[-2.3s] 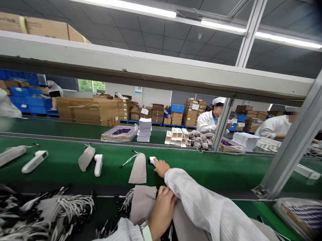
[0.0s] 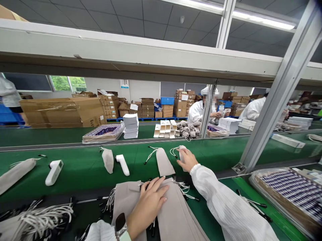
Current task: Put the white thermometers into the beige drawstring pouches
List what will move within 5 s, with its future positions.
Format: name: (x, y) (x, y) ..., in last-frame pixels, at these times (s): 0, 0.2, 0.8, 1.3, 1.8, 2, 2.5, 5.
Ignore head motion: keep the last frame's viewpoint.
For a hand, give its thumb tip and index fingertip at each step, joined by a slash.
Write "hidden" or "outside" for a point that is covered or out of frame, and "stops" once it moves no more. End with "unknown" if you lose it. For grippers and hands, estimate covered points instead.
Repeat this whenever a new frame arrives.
white thermometer: (123, 165) (123, 165) (123, 165) (123, 165) (151, 156) (162, 150) hidden hidden
beige drawstring pouch: (182, 154) (262, 154) stops
beige drawstring pouch: (175, 214) (176, 212) (178, 213) (178, 216) (174, 213) (180, 219) (152, 207) (219, 152)
left hand: (165, 197)/(173, 189) (164, 193)/(164, 178) (160, 186)/(158, 193) (158, 181)/(156, 187) (161, 184)/(163, 189) (161, 184)/(164, 190) (153, 170)/(156, 174) (173, 232)/(178, 214)
right hand: (181, 161)/(180, 151) (168, 183)/(164, 176) (168, 183)/(167, 176) (163, 177)/(163, 172) (150, 157)/(151, 145) (162, 147)/(169, 132) (156, 165)/(159, 182) (170, 188)/(170, 188)

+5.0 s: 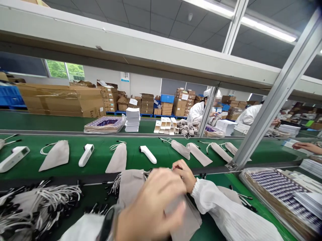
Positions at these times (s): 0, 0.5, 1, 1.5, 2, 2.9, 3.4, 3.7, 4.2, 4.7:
white thermometer: (148, 154) (156, 153) (167, 147) hidden hidden hidden hidden hidden hidden hidden
white thermometer: (86, 155) (86, 155) (86, 155) (86, 155) (86, 155) (86, 155) (86, 155) (86, 155) (153, 148) (171, 150)
beige drawstring pouch: (185, 216) (178, 198) (170, 189) (165, 190) (186, 183) (198, 149) stops
beige drawstring pouch: hidden hidden hidden hidden hidden (181, 210) (182, 212) (184, 213) (178, 207) (179, 203)
left hand: (178, 204)/(182, 191) (161, 171)/(160, 177) (161, 168)/(161, 173) (156, 159)/(156, 163) (166, 160)/(165, 174) (162, 179)/(163, 183) (167, 183)/(165, 179) (169, 182)/(163, 187) (164, 172)/(164, 176) (164, 171)/(166, 174)
right hand: (171, 176)/(171, 176) (156, 150)/(157, 149) (167, 145)/(170, 134) (158, 155)/(159, 170) (174, 145)/(169, 153) (169, 170)/(164, 166) (170, 186)/(165, 176) (171, 185)/(173, 181) (154, 156)/(153, 145) (167, 153)/(168, 140)

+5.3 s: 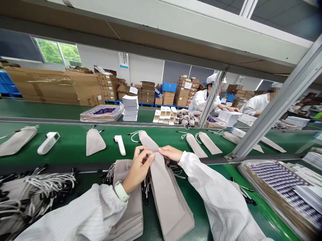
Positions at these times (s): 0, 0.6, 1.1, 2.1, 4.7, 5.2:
white thermometer: (120, 145) (120, 145) (120, 145) (166, 139) hidden hidden
beige drawstring pouch: (165, 191) (164, 181) (182, 142) (236, 141) stops
beige drawstring pouch: hidden (189, 212) (189, 212) (176, 198) (233, 145) (233, 145)
left hand: (154, 155)/(154, 157) (148, 144)/(151, 152) (162, 176)/(161, 172) (162, 168)/(161, 172) unknown
right hand: (156, 149)/(157, 159) (159, 183)/(143, 167) (184, 145)/(187, 137) (166, 142)/(169, 127) (163, 168)/(160, 160) (162, 172)/(160, 164)

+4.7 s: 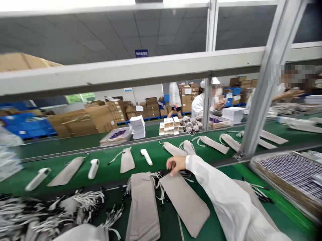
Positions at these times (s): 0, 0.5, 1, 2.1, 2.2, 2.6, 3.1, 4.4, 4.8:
white thermometer: (146, 157) (146, 157) (146, 157) (168, 154) (165, 145) (167, 153) hidden hidden hidden
beige drawstring pouch: (184, 202) (185, 202) (186, 197) (170, 187) (171, 187) (174, 188) (163, 173) (195, 150) (192, 151)
right hand: (171, 178)/(168, 171) (172, 182)/(169, 175) (172, 182)/(169, 173) (174, 153)/(174, 147) (173, 149)/(173, 142) (169, 145)/(173, 132) (162, 154)/(164, 168) (197, 146)/(202, 138) (161, 168)/(160, 158)

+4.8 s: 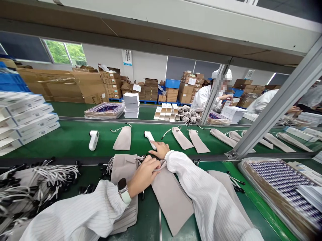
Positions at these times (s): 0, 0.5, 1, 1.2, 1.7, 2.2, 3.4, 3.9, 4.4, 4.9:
white thermometer: (94, 140) (94, 140) (94, 140) (94, 140) (94, 140) (94, 140) (94, 140) (154, 140) (155, 125) (161, 137)
beige drawstring pouch: (172, 197) (169, 191) (172, 187) (166, 190) (143, 191) (147, 175) (216, 138) stops
beige drawstring pouch: hidden hidden hidden hidden (169, 191) (169, 191) (155, 190) (160, 190) (163, 192) (170, 190)
left hand: (160, 170)/(159, 173) (161, 166)/(160, 166) (158, 162)/(158, 166) (156, 159)/(154, 161) (151, 147)/(150, 151) (141, 139)/(148, 148) (147, 158)/(154, 159) (158, 166)/(160, 169) (157, 161)/(159, 169) (158, 163)/(161, 167)
right hand: (150, 151)/(151, 141) (159, 138)/(162, 133) (159, 142)/(165, 120) (157, 142)/(157, 134) (156, 143)/(165, 152) (154, 165)/(142, 154) (157, 168)/(156, 159) (158, 142)/(160, 140) (162, 135)/(162, 128) (163, 135)/(167, 119)

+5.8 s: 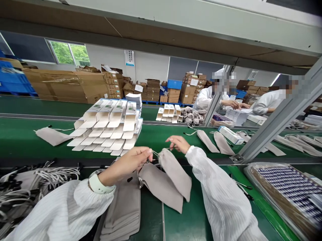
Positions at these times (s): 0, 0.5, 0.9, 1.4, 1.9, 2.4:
beige drawstring pouch: (176, 173) (186, 148) (185, 148) (182, 149) (179, 152) (198, 137)
left hand: (154, 150)/(151, 162) (157, 155)/(157, 157) (154, 154)/(153, 151) (156, 154)/(156, 150) (156, 152)/(157, 149) (152, 188)/(158, 173)
right hand: (168, 141)/(166, 143) (176, 145)/(171, 135) (176, 146)/(172, 137) (174, 148)/(170, 139) (175, 157)/(169, 149) (196, 133)/(206, 128)

